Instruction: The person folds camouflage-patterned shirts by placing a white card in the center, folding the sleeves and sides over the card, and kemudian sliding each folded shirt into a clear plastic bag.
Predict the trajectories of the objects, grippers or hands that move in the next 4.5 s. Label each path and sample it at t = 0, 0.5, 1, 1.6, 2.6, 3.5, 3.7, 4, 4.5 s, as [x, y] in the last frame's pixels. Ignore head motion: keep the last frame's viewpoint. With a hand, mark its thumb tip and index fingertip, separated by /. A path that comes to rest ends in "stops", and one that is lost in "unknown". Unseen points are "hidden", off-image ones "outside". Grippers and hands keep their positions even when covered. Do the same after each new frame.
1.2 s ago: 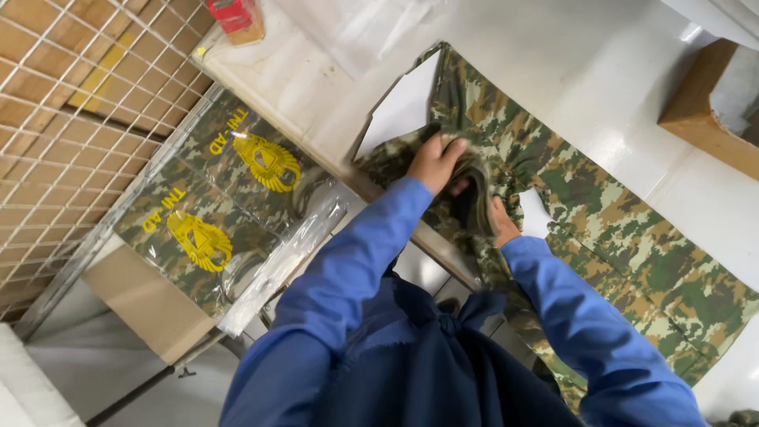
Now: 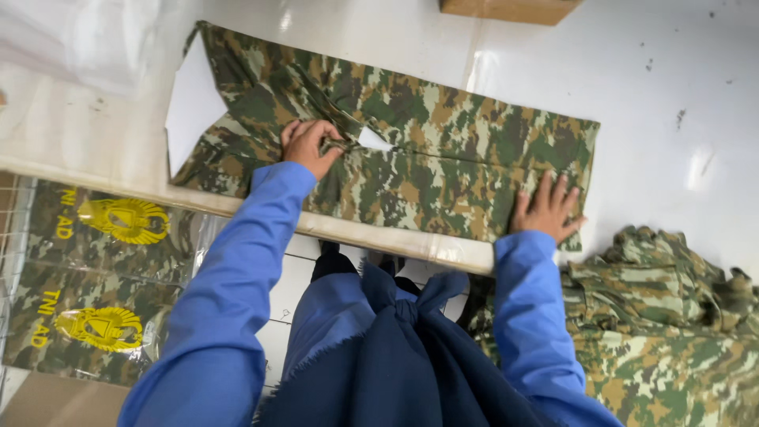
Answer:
camouflage shirt: [397, 148] [384, 147] [381, 139] [382, 138] [313, 104] [361, 133] [362, 127] [335, 120] [315, 119]
white folding card: [196, 104] [196, 104] [196, 104] [196, 104] [196, 104] [196, 104] [196, 104] [303, 39] [316, 23]
left hand: [342, 154]/[337, 143] [241, 108]/[236, 112] [235, 127]/[219, 106] [237, 132]/[228, 136] [246, 129]/[238, 120] [349, 175]/[341, 108] [363, 174]/[370, 138] [367, 227]/[376, 207] [260, 100]/[249, 61]
right hand: [536, 199]/[558, 183] [315, 139]/[304, 122] [219, 106]/[230, 108] outside [192, 111]/[209, 107] [533, 159]/[573, 172] [564, 153]/[556, 152] [374, 57]/[384, 43] [382, 40]/[397, 43]

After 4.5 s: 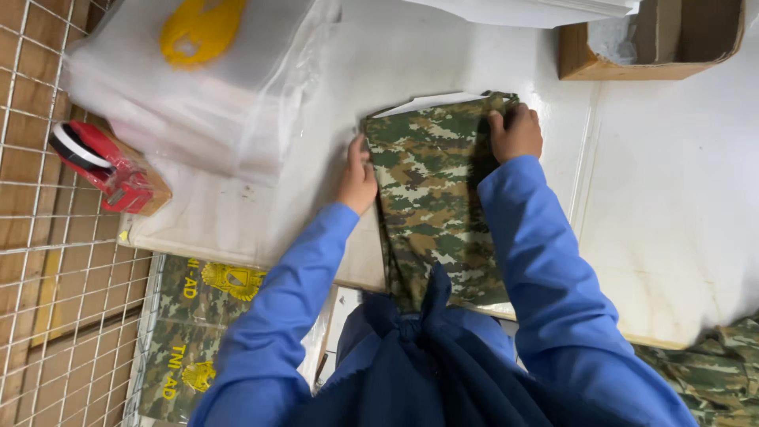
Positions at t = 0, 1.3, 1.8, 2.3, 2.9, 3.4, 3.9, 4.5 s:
camouflage shirt: [436, 196] [443, 172] [474, 185] [548, 207] [553, 230] [553, 230] [553, 230] [542, 225]
white folding card: [429, 103] [508, 257] hidden hidden [643, 285] [643, 285] [643, 285] hidden
clear plastic bag with yellow emblem: [202, 65] [202, 65] [202, 65] [221, 64] [303, 104] [318, 122] [337, 114] [385, 95]
left hand: [374, 174]/[364, 141] [458, 313]/[486, 305] [508, 306]/[527, 297] [229, 119]/[223, 125] [404, 89]/[398, 95] [367, 191]/[363, 195] [349, 168]/[349, 168] [415, 172]/[424, 160]
right hand: [493, 112]/[506, 113] [575, 206]/[563, 210] [464, 204]/[476, 166] [535, 257]/[552, 201] [379, 181]/[385, 169] [400, 183]/[393, 185] [393, 192]/[400, 188] [562, 167]/[572, 161]

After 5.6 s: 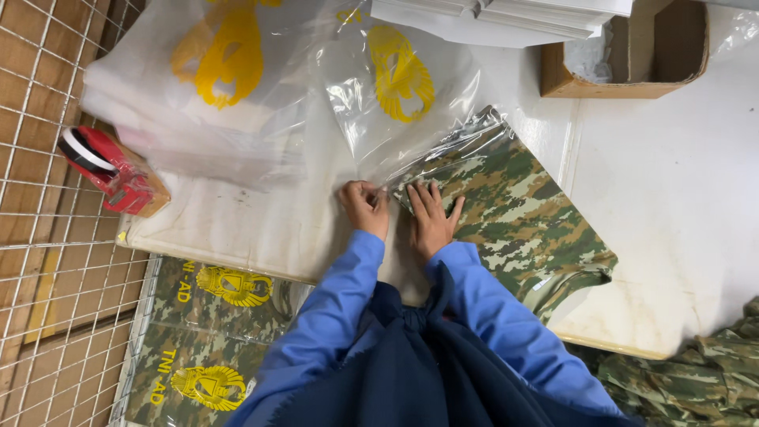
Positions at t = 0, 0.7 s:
camouflage shirt: [504, 213] [449, 192]
clear plastic bag with yellow emblem: [401, 89] [441, 71]
left hand: [381, 193]/[370, 195] [381, 130]/[377, 135]
right hand: [417, 221]/[407, 190] [510, 129]/[522, 129]

